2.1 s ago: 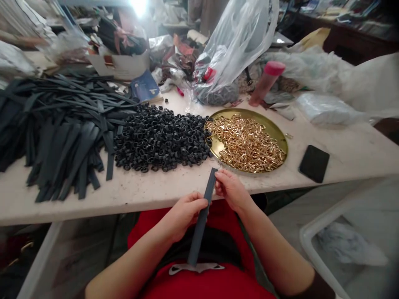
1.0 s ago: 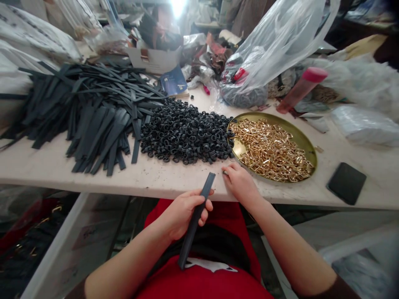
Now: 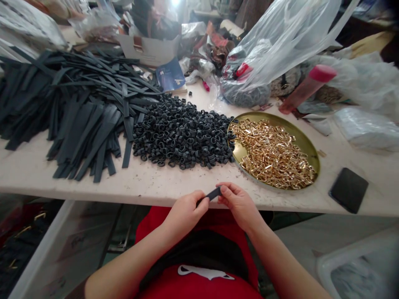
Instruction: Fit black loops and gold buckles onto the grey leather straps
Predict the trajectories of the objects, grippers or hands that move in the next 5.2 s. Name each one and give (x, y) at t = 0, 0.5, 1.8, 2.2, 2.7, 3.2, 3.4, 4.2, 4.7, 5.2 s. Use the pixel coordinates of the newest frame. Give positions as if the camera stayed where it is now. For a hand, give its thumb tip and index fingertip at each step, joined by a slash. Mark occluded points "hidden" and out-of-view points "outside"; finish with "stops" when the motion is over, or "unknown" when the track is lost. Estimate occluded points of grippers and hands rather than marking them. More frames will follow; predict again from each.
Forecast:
grey leather strap: (207, 198) (216, 195) (210, 177) (205, 183) (210, 215) (217, 208) (214, 206) (216, 227) (206, 198) (204, 185)
gold buckle: hidden hidden (222, 178) (218, 187) (216, 208) (214, 208) (211, 206) (219, 224) hidden hidden
left hand: (208, 200)/(206, 211) (215, 200)/(215, 196) (216, 179)/(217, 181) (213, 189)/(215, 190) (213, 214)/(211, 224) (217, 214)/(215, 222) (214, 210)/(211, 218) (224, 230)/(214, 239) (214, 201)/(211, 209) (207, 187)/(205, 195)
right hand: (220, 190)/(217, 189) (224, 193)/(222, 193) (222, 175)/(219, 172) (220, 192)/(213, 182) (224, 211)/(220, 201) (222, 206)/(218, 212) (221, 202)/(217, 209) (224, 225)/(227, 227) (256, 168)/(250, 170) (228, 163)/(226, 164)

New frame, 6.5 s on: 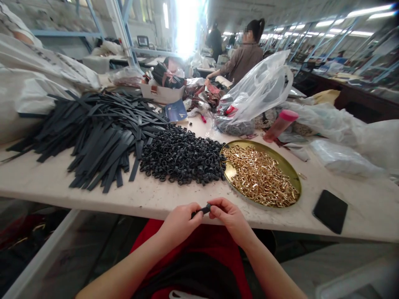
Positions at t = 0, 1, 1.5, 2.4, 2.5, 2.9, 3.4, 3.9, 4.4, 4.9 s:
grey leather strap: (198, 213) (199, 217) (205, 234) (203, 215) (204, 212) (197, 202) (193, 204) (190, 202) stops
grey leather strap: (135, 167) (135, 167) (135, 167) (135, 167) (135, 167) (135, 167) (133, 166) (137, 215) (188, 250) (208, 193)
gold buckle: hidden (206, 214) (223, 231) (216, 214) (215, 212) (216, 205) (217, 198) stops
black loop: (208, 208) (207, 219) hidden hidden hidden (209, 200) (210, 201) (212, 198) stops
left hand: (201, 212)/(200, 220) (203, 218)/(200, 214) (210, 244)/(212, 235) (203, 217)/(202, 226) (204, 213)/(201, 224) (187, 194)/(185, 197) (129, 178)/(123, 178) (133, 235)/(132, 240) (197, 243)/(203, 248) (186, 200)/(185, 204)
right hand: (212, 207)/(210, 204) (209, 216)/(204, 220) (212, 230)/(212, 229) (210, 213)/(207, 211) (210, 211)/(206, 210) (207, 198)/(207, 195) (209, 197)/(212, 190) (194, 221)/(190, 217) (206, 201)/(203, 211) (233, 183)/(231, 190)

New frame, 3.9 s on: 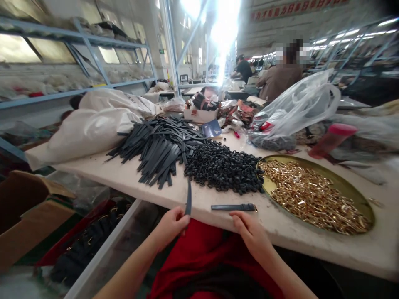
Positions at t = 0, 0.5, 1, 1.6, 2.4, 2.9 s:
grey leather strap: (188, 204) (234, 239) (249, 197) (248, 213) (233, 219) (253, 208)
left hand: (187, 218)/(186, 222) (243, 233)/(248, 241) (230, 198)/(227, 202) (249, 204)/(255, 205) (245, 205)/(249, 204) (253, 208)/(254, 219)
right hand: (237, 217)/(232, 215) (249, 201)/(245, 210) (276, 190)/(274, 197) (262, 194)/(260, 196) (262, 187)/(263, 189) (268, 201)/(265, 201)

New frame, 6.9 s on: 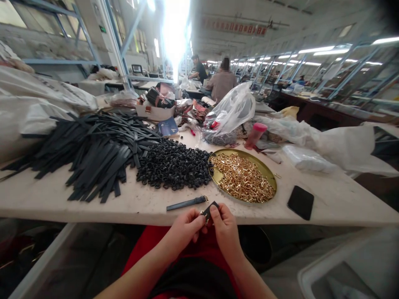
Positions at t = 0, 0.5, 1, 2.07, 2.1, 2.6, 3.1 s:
grey leather strap: (207, 213) (203, 204) (193, 192) (192, 203) (194, 201) (191, 203) (189, 209)
gold buckle: (204, 216) (200, 205) hidden hidden hidden (192, 201) (206, 202)
left hand: (209, 216)/(204, 224) (204, 206)/(198, 212) (196, 192)/(197, 199) (198, 202)/(200, 206) (197, 204)/(200, 204) (194, 204)/(190, 201) (195, 209)/(197, 211)
right hand: (212, 207)/(210, 216) (202, 201)/(206, 207) (213, 169)/(212, 173) (204, 195)/(203, 191) (204, 196)/(203, 191) (199, 197)/(195, 201) (199, 202)/(203, 207)

